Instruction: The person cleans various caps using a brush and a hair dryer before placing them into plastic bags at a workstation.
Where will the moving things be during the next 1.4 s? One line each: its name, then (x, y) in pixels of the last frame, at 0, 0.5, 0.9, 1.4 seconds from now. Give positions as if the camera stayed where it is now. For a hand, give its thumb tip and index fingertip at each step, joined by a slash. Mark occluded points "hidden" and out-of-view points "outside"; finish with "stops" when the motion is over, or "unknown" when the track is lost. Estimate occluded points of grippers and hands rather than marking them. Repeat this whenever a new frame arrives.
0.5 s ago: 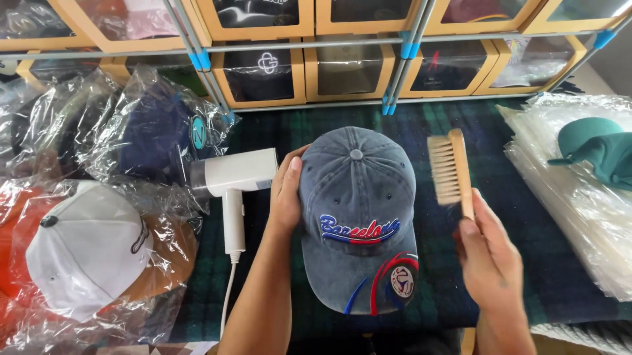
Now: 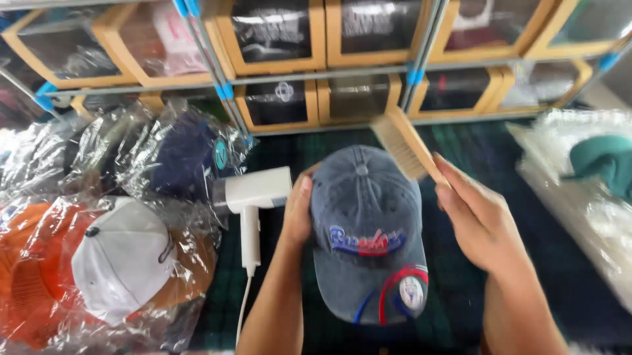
wooden brush: (410, 148) (438, 179) (375, 233) (369, 248)
left hand: (306, 178)/(322, 166) (297, 202)/(286, 187) (349, 302)/(378, 299) (346, 301)/(372, 301)
right hand: (440, 193)/(436, 163) (459, 222)/(457, 199) (424, 265)/(415, 241) (425, 275)/(418, 257)

